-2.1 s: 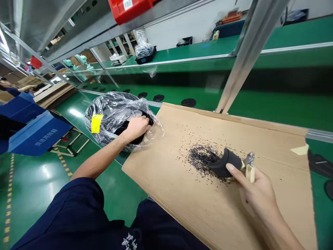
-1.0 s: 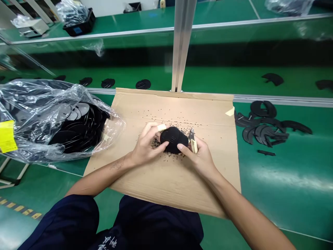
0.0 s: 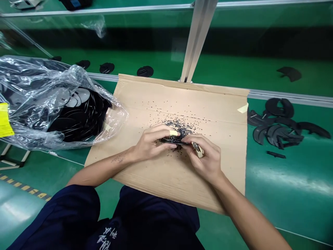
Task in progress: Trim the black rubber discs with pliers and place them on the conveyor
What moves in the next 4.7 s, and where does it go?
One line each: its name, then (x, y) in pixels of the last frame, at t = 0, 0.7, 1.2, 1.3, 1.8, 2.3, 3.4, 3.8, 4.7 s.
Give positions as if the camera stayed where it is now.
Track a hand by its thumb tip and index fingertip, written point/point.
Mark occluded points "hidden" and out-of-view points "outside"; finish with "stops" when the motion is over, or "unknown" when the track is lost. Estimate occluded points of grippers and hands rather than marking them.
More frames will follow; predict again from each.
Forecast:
yellow-handled pliers: (197, 148) (191, 150) (192, 143) (188, 143) (184, 146) (189, 147) (187, 146) (186, 146) (193, 139)
black rubber disc: (170, 140) (169, 146) (166, 138) (166, 140) (168, 145) (167, 142) (171, 147) (170, 148) (163, 133)
black crescent rubber piece: (181, 142) (180, 147) (177, 139) (177, 141) (178, 147) (178, 146) (183, 151) (182, 152) (176, 134)
left hand: (177, 144)/(181, 133) (175, 149)/(178, 142) (173, 142)/(173, 134) (174, 144)/(173, 137) (176, 151)/(175, 143) (175, 147)/(174, 139) (168, 143)/(177, 142) (170, 145)/(176, 142) (168, 136)/(173, 130)
right hand: (183, 144)/(182, 143) (180, 147)/(178, 147) (185, 141)/(181, 136) (187, 142)/(180, 135) (192, 142)/(183, 142) (176, 147)/(177, 144) (189, 142)/(182, 140) (193, 141)/(185, 140) (194, 138)/(189, 134)

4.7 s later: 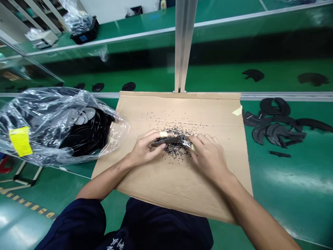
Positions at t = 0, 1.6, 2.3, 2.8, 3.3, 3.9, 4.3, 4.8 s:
yellow-handled pliers: (188, 144) (193, 139) stops
black rubber disc: (164, 141) (141, 82) stops
black crescent rubber piece: (177, 140) (146, 81) stops
small black strip: (280, 154) (285, 164) (270, 160) (199, 145) (170, 144) (166, 143) (169, 143) (165, 139)
black crescent rubber piece: hidden hidden hidden hidden (279, 132) (299, 124) (213, 126) (180, 147)
left hand: (166, 143)/(169, 137) (159, 72)/(149, 75) (270, 165)/(272, 159) (207, 152)/(199, 143) (168, 148)/(168, 142) (167, 146)/(166, 141) (169, 146)/(168, 140) (163, 136)/(172, 131)
right hand: (192, 143)/(187, 140) (292, 167)/(283, 162) (280, 166)/(268, 159) (261, 138)/(268, 145) (259, 140)/(265, 146) (278, 134)/(294, 135) (207, 138)/(222, 138) (175, 145)/(189, 143)

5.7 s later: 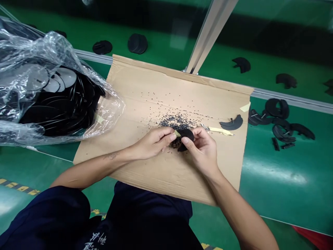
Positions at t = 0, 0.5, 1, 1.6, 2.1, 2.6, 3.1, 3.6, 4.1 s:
small black strip: (177, 139) (176, 141) (175, 142) (175, 146) hidden hidden hidden hidden (173, 143)
black crescent rubber piece: (186, 138) (183, 139) (183, 141) (183, 146) (183, 146) (182, 144) (180, 144) (178, 147) (186, 143)
left hand: (181, 134)/(168, 144) (178, 144)/(177, 144) (179, 146)/(180, 141) (179, 151)/(170, 146) (177, 152)/(168, 146) (175, 148)/(168, 153) (173, 148)/(165, 155) (169, 152)/(165, 159) (175, 145)/(176, 143)
right hand: (181, 136)/(189, 139) (180, 138)/(185, 149) (180, 139)/(184, 152) (178, 145)/(176, 155) (178, 143)/(177, 151) (177, 142)/(180, 152) (175, 141)/(177, 152) (171, 147)/(175, 156) (181, 137)/(181, 150)

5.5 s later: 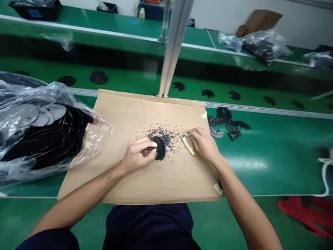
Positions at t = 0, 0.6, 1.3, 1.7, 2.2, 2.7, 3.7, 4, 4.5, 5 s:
yellow-handled pliers: (187, 142) (187, 142) (187, 142) (187, 142) (187, 142) (187, 142) (193, 144) (196, 162) (205, 159) (203, 159)
small black strip: (152, 147) (167, 141) hidden hidden hidden hidden hidden hidden hidden hidden
black crescent rubber piece: (160, 148) (170, 140) (174, 86) (171, 86) stops
black crescent piece with pin: hidden hidden (214, 130) (213, 128) (202, 132) (206, 134) (181, 175) (186, 181) stops
black crescent rubber piece: hidden hidden hidden hidden (228, 126) (243, 123) (177, 174) (181, 178) (180, 172) (179, 166)
left hand: (156, 147)/(157, 148) (169, 143)/(171, 136) (185, 95)/(182, 90) (189, 97)/(188, 96) (223, 123)/(218, 124) (233, 121)/(230, 122) (170, 170)/(166, 171) (177, 168)/(169, 162) (185, 158)/(180, 160) (199, 158)/(186, 162)
right hand: (191, 136)/(186, 133) (178, 147)/(172, 140) (207, 127)/(202, 129) (206, 124)/(201, 125) (194, 131)/(193, 132) (196, 131)/(195, 134) (195, 150)/(193, 140) (200, 168)/(194, 157) (216, 157)/(218, 170) (242, 186)/(217, 153)

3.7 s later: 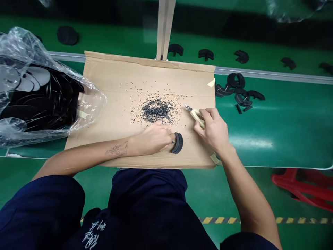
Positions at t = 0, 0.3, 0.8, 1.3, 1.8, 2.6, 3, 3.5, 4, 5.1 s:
yellow-handled pliers: (196, 115) (196, 131) (208, 129) (206, 125) (209, 132) (201, 135) (200, 135) (198, 133) (201, 134) (208, 136)
black crescent rubber piece: (175, 142) (178, 144) (177, 139) (176, 133) (165, 157) (163, 153) (164, 150) (161, 140) (174, 134) (176, 132)
left hand: (169, 140)/(165, 141) (176, 136)/(167, 131) (184, 127)/(180, 130) (198, 124)/(185, 129) (181, 148)/(182, 146) (178, 146)/(177, 145) (172, 139)/(178, 136) (166, 145)/(175, 130) (173, 141)/(177, 141) (176, 146)/(177, 145)
right hand: (197, 120)/(196, 111) (199, 136)/(194, 125) (219, 123)/(220, 138) (244, 145)/(221, 116) (225, 109)/(217, 117) (228, 114)/(206, 127) (221, 116)/(203, 128) (217, 117)/(202, 128) (213, 118)/(199, 127) (216, 122)/(203, 129)

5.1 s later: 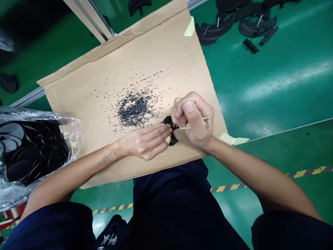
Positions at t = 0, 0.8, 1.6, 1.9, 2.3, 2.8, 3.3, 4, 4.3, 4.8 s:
yellow-handled pliers: (185, 126) (187, 123) (193, 126) (193, 126) (219, 105) (190, 111) (192, 80) (202, 90) stops
black crescent piece with pin: (171, 131) (171, 134) (172, 132) (173, 132) (173, 132) (173, 128) (174, 123) (174, 127) (175, 130) (172, 131)
black crescent rubber piece: (166, 123) (168, 140) (163, 123) (161, 126) (163, 126) (167, 130) (167, 127) (166, 130) (168, 133) (169, 136)
black rubber disc: hidden hidden hidden hidden hidden hidden hidden (72, 122) (125, 128) (150, 139)
bunch of black rubber discs: hidden hidden hidden hidden hidden hidden (20, 127) (71, 137) stops
left hand: (166, 142)/(169, 140) (165, 138)/(163, 141) (171, 145)/(181, 138) (174, 148)/(179, 137) (170, 149)/(175, 139) (170, 132)/(166, 115) (36, 125)/(42, 129) (62, 129)/(62, 125) (111, 126)/(114, 122) (151, 139)/(152, 130)
right hand: (187, 101)/(180, 116) (187, 97)/(184, 112) (197, 95)/(187, 112) (197, 96)/(187, 111) (224, 68)/(208, 78) (177, 107)/(171, 90) (173, 97)/(175, 77) (175, 121)/(166, 120) (181, 134)/(175, 126) (166, 136)/(167, 129)

